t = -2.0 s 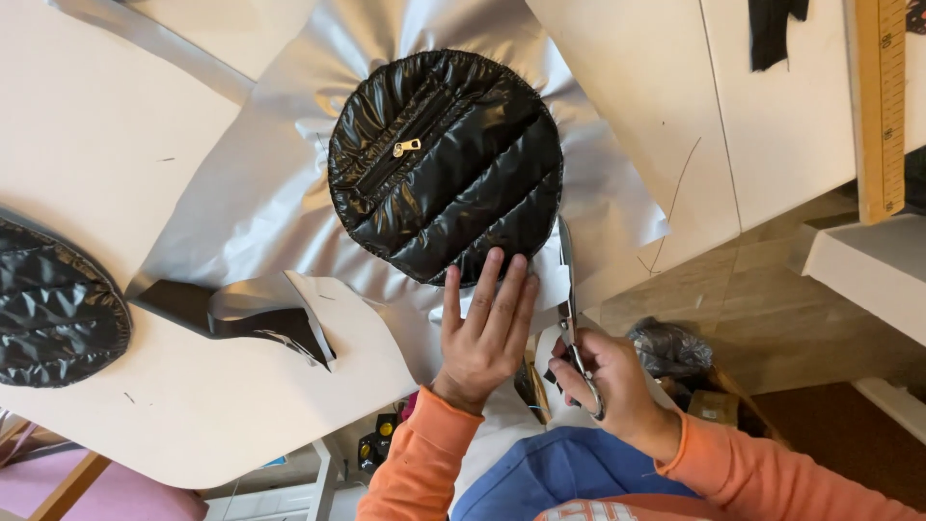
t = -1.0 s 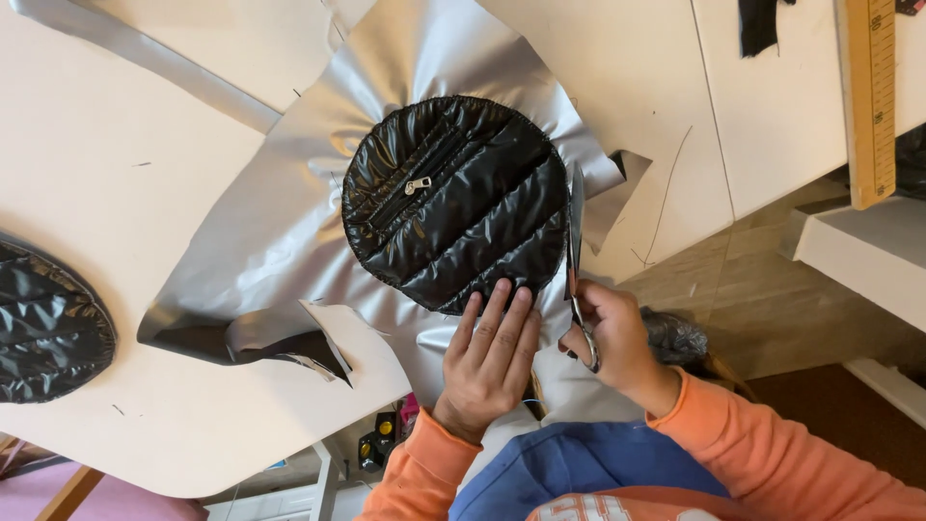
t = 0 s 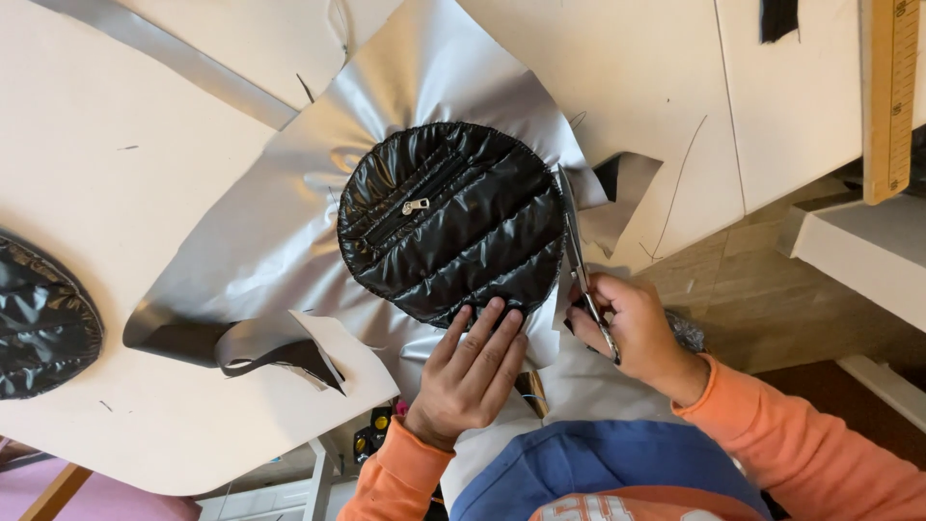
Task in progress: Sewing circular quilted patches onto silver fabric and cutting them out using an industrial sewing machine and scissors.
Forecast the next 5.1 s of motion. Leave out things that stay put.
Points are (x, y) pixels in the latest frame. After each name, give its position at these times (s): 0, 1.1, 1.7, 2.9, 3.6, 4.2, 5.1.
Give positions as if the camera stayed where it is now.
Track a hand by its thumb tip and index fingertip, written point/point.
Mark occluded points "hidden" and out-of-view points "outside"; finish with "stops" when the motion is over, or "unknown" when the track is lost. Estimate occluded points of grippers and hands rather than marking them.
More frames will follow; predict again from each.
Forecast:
round black quilted patch sewn on silver fabric: (450, 224) (422, 229) (424, 247) (424, 275) (415, 289) (418, 307) (359, 327)
metal tailor scissors: (580, 271) (559, 305) (560, 293) (549, 283) (549, 301) (539, 314) (515, 323)
left hand: (517, 356)/(525, 335) (437, 330)/(419, 311) (436, 344)/(406, 326) (406, 362)/(396, 340) (389, 368)/(381, 357) (386, 385)/(382, 397) (279, 461)/(287, 369)
right hand: (567, 309)/(574, 308) (546, 351)/(548, 337) (551, 336)/(555, 328) (547, 332)/(551, 319) (552, 345)/(553, 332) (543, 354)/(542, 340) (525, 364)/(526, 355)

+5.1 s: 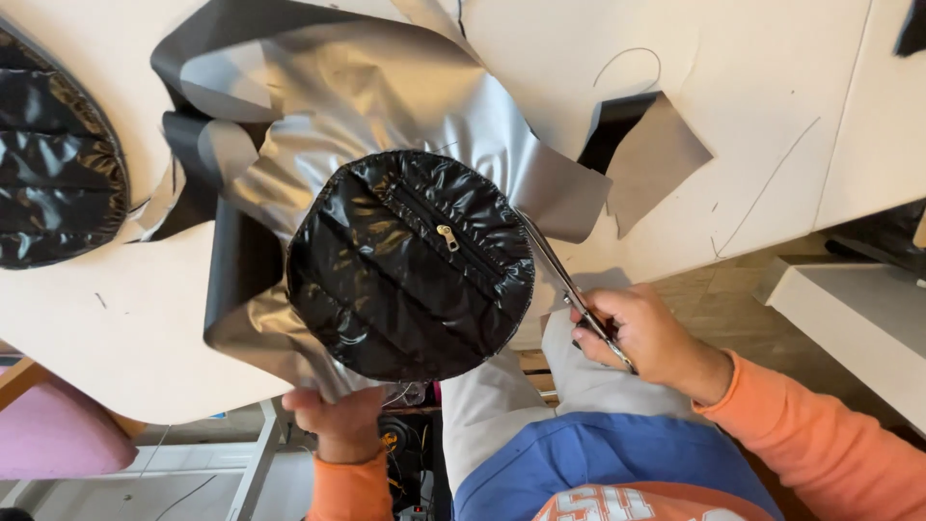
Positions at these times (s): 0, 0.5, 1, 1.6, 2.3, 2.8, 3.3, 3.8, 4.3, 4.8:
round black quilted patch sewn on silver fabric: (409, 265) (406, 255) (410, 270) (406, 283) (411, 288) (404, 294) (410, 306) (404, 301) (404, 302) (371, 256)
metal tailor scissors: (572, 292) (563, 294) (557, 296) (552, 300) (556, 296) (555, 297) (551, 294) (548, 290) (549, 293) (538, 286)
left hand: (306, 387)/(321, 296) (394, 328)/(371, 322) (405, 346)/(349, 318) (386, 345)/(329, 312) (380, 341)/(334, 297) (367, 340)/(324, 296) (366, 342)/(343, 302) (373, 324)/(358, 303) (365, 326)/(351, 299) (335, 331)/(259, 272)
right hand: (575, 335)/(577, 327) (556, 342)/(558, 331) (550, 339)/(550, 326) (552, 343)/(552, 327) (555, 339)/(555, 320) (561, 338)/(562, 325) (553, 338)/(554, 317) (549, 330)/(554, 315) (553, 327)/(554, 317) (540, 328)/(543, 317)

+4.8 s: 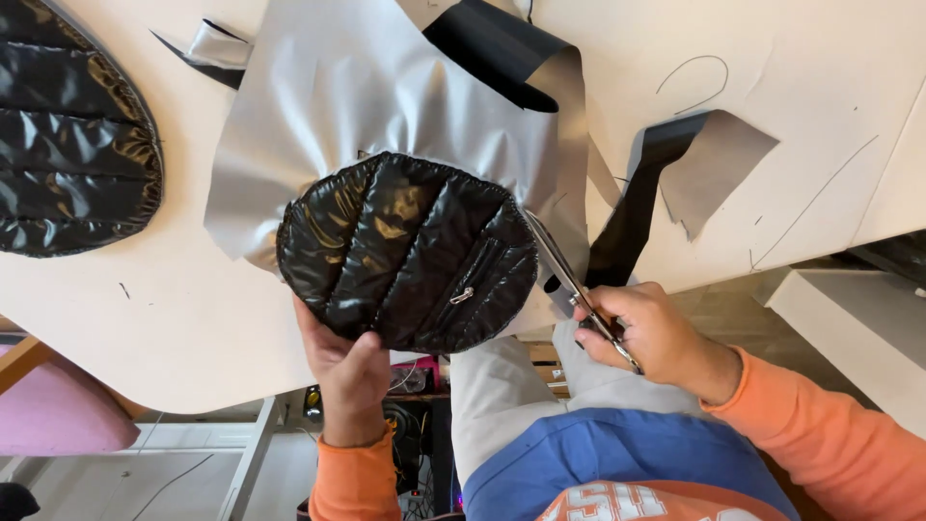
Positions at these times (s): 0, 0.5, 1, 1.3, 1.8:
left hand: (371, 329)/(292, 266) (380, 308)/(286, 269) stops

